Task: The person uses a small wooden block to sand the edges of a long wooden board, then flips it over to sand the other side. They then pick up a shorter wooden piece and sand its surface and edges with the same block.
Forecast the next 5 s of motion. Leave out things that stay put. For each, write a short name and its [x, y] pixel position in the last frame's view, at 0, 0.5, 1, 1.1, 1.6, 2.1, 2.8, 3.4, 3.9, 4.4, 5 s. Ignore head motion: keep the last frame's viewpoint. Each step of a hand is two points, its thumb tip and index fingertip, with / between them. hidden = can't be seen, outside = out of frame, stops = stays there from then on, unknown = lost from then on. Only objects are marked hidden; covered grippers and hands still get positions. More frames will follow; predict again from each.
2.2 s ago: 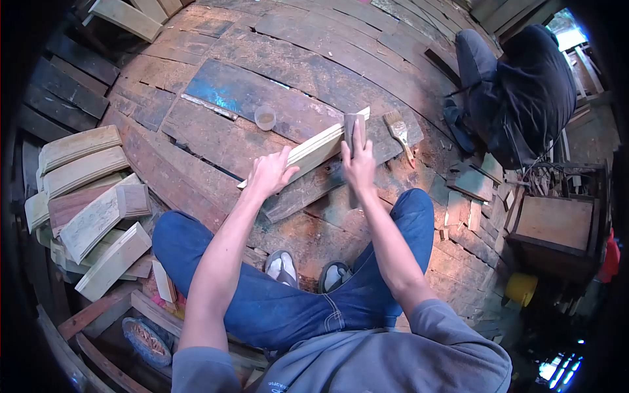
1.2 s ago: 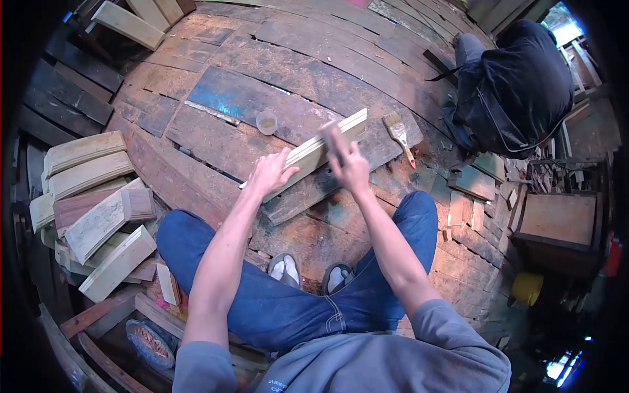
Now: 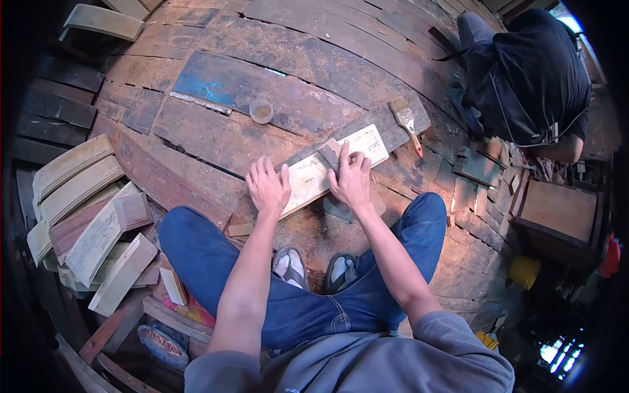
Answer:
long pale wooden board: [319, 174] [323, 170] [323, 169] [320, 170] [337, 163] [324, 168] [321, 169] [322, 165] [326, 164] stops
brown wooden sanding block: [346, 175] [325, 171] [373, 144] [369, 146] [320, 182] [318, 184] [332, 164] [337, 162] [341, 159] [296, 178] [298, 183]
left hand: [285, 167]/[268, 156] [280, 165]/[264, 158] [280, 165]/[265, 159] [280, 166]/[265, 161] [286, 163]/[269, 157] [332, 187]/[315, 157] [347, 167]/[342, 135] unknown
right hand: [329, 170]/[347, 142] [306, 166]/[312, 142] [359, 132]/[366, 112] [356, 137]/[363, 115] [308, 169]/[326, 144] [369, 130]/[386, 116] [377, 125]/[384, 114] [385, 132]/[388, 119] [384, 129]/[390, 119] stops

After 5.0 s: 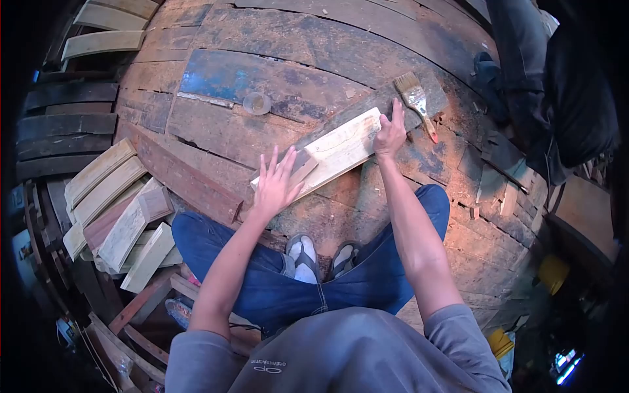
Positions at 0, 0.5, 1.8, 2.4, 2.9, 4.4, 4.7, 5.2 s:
long pale wooden board: [324, 157] [314, 162] [324, 157] [323, 160] [325, 159] [319, 161] [313, 164] [315, 163]
brown wooden sanding block: [289, 177] [328, 154] [290, 193] [292, 192] [294, 189] [283, 181] [303, 159] [268, 185]
left hand: [302, 182]/[293, 149] [353, 148]/[350, 112] [307, 196]/[299, 164] [307, 197]/[300, 165] [306, 197]/[300, 165] [297, 184]/[281, 154] [321, 159]/[306, 129] [280, 184]/[254, 165]
right hand: [380, 114]/[395, 98] [381, 113]/[392, 100] outside outside outside [357, 111]/[380, 93] [354, 112]/[375, 93] unknown

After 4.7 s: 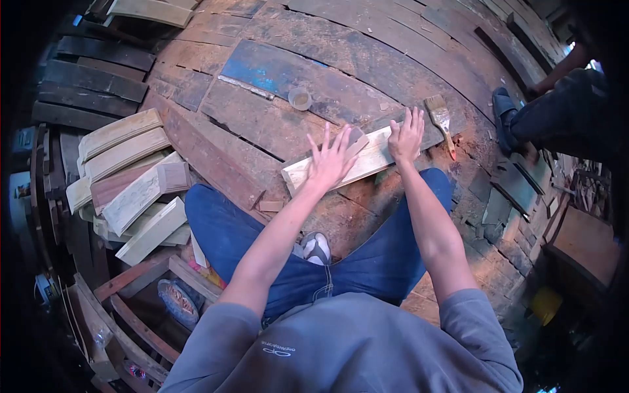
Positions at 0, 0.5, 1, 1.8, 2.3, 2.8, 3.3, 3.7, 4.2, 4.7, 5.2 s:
brown wooden sanding block: [339, 154] [301, 174] [321, 159] [337, 157] [292, 178] [336, 160] [331, 155] [331, 174] [333, 171] [333, 164] [339, 161]
left hand: [356, 157]/[346, 127] [313, 174]/[291, 152] [334, 149]/[308, 132] [349, 153]/[331, 132] [302, 169]/[279, 157] [348, 155]/[332, 133] [343, 149]/[315, 134] [305, 178]/[290, 162] [308, 178]/[291, 160] [313, 195]/[298, 158] [311, 198]/[298, 159]

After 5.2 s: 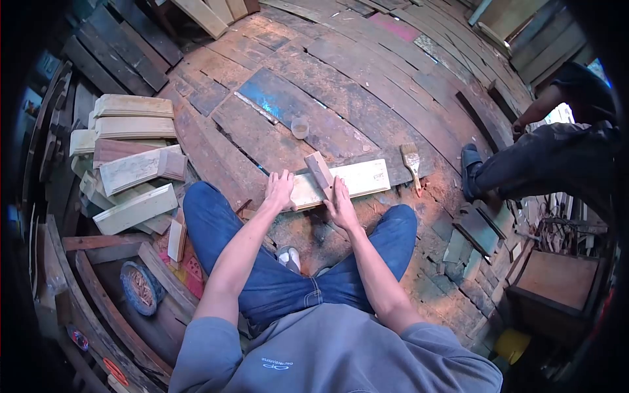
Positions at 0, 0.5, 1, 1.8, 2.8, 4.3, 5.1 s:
long pale wooden board: [336, 185] [334, 185] [316, 192] [320, 181] [323, 175] stops
brown wooden sanding block: [323, 181] [346, 176] [365, 186] [384, 169] [337, 199] [356, 189] [342, 200]
left hand: [293, 210]/[289, 175] [294, 211]/[289, 178] [275, 207]/[267, 176] [283, 196]/[277, 178] [308, 179]/[297, 173] [294, 187]/[298, 170] [297, 187]/[298, 169]
right hand: [325, 201]/[339, 174] [343, 193]/[365, 169] [355, 190]/[385, 172] [378, 165]/[386, 156] [332, 206]/[345, 181] [347, 190]/[360, 169] [333, 196]/[349, 176]

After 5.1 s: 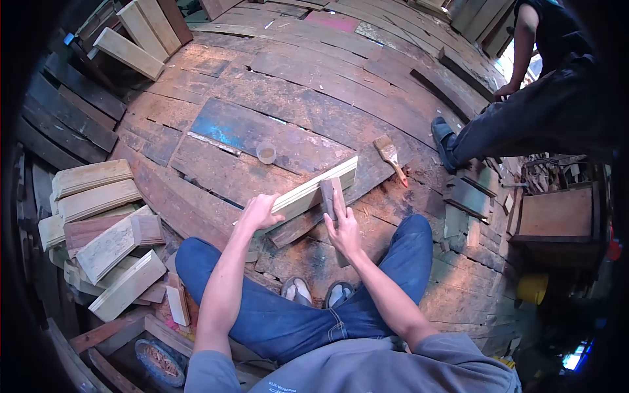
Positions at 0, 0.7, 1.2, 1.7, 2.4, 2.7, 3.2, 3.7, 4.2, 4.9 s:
brown wooden sanding block: [335, 218] [324, 221] [343, 198] [325, 206] [340, 195] [332, 207] [355, 201] [341, 214] [328, 226] [350, 196]
left hand: [283, 218]/[278, 198] [287, 215]/[283, 196] [286, 216]/[282, 196] [297, 219]/[291, 202] [296, 217]/[290, 200] [297, 217]/[291, 200] [298, 217]/[290, 200] [298, 217]/[290, 200] [297, 216]/[290, 197] [294, 212]/[283, 187]
right hand: [325, 217]/[336, 191] [316, 223]/[322, 198] [336, 195]/[352, 164] [316, 204]/[320, 177] [334, 185]/[340, 160] [326, 201]/[326, 176] [340, 190]/[346, 166] [329, 191]/[341, 169] [315, 209]/[319, 184] [338, 171]/[349, 149]

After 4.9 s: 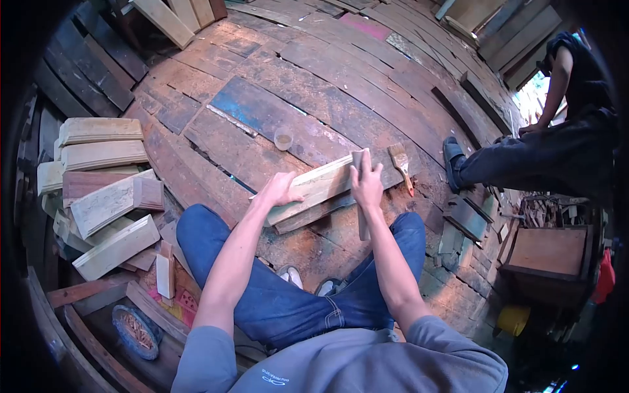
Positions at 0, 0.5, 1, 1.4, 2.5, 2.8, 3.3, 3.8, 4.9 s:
long pale wooden board: [313, 187] [318, 191] [319, 191] [320, 198] [314, 198] [313, 200] [315, 199] stops
brown wooden sanding block: [363, 193] [366, 212] [355, 219] [356, 220] [338, 205] stops
left hand: [303, 200]/[296, 174] [307, 218]/[306, 177] [312, 218]/[312, 175] [312, 222]/[309, 182] [293, 181]/[280, 179] stops
right hand: [353, 168]/[367, 149] [359, 189]/[375, 172] [344, 200]/[356, 180] [346, 200]/[358, 181] [355, 163]/[375, 149] [357, 167]/[371, 156] stops

